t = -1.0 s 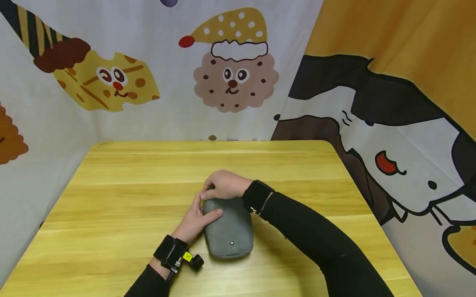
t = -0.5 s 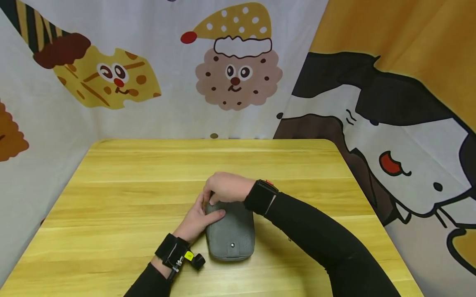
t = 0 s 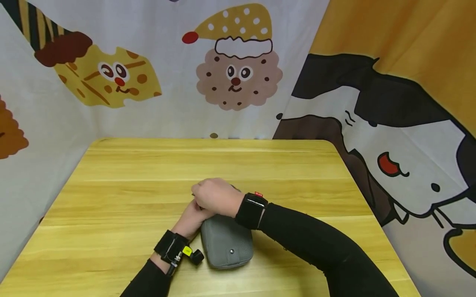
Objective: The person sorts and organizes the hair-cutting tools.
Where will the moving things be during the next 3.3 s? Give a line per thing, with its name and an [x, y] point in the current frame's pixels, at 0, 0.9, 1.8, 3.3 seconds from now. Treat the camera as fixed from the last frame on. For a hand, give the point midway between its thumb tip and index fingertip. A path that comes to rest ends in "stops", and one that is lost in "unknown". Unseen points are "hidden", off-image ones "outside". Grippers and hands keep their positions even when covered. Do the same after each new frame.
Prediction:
gray zippered pouch: [225, 235] [222, 224] [210, 207] [223, 201]
left hand: [221, 201] [212, 195] [195, 188] [224, 200]
right hand: [200, 198] [245, 196] [247, 227] [261, 220]

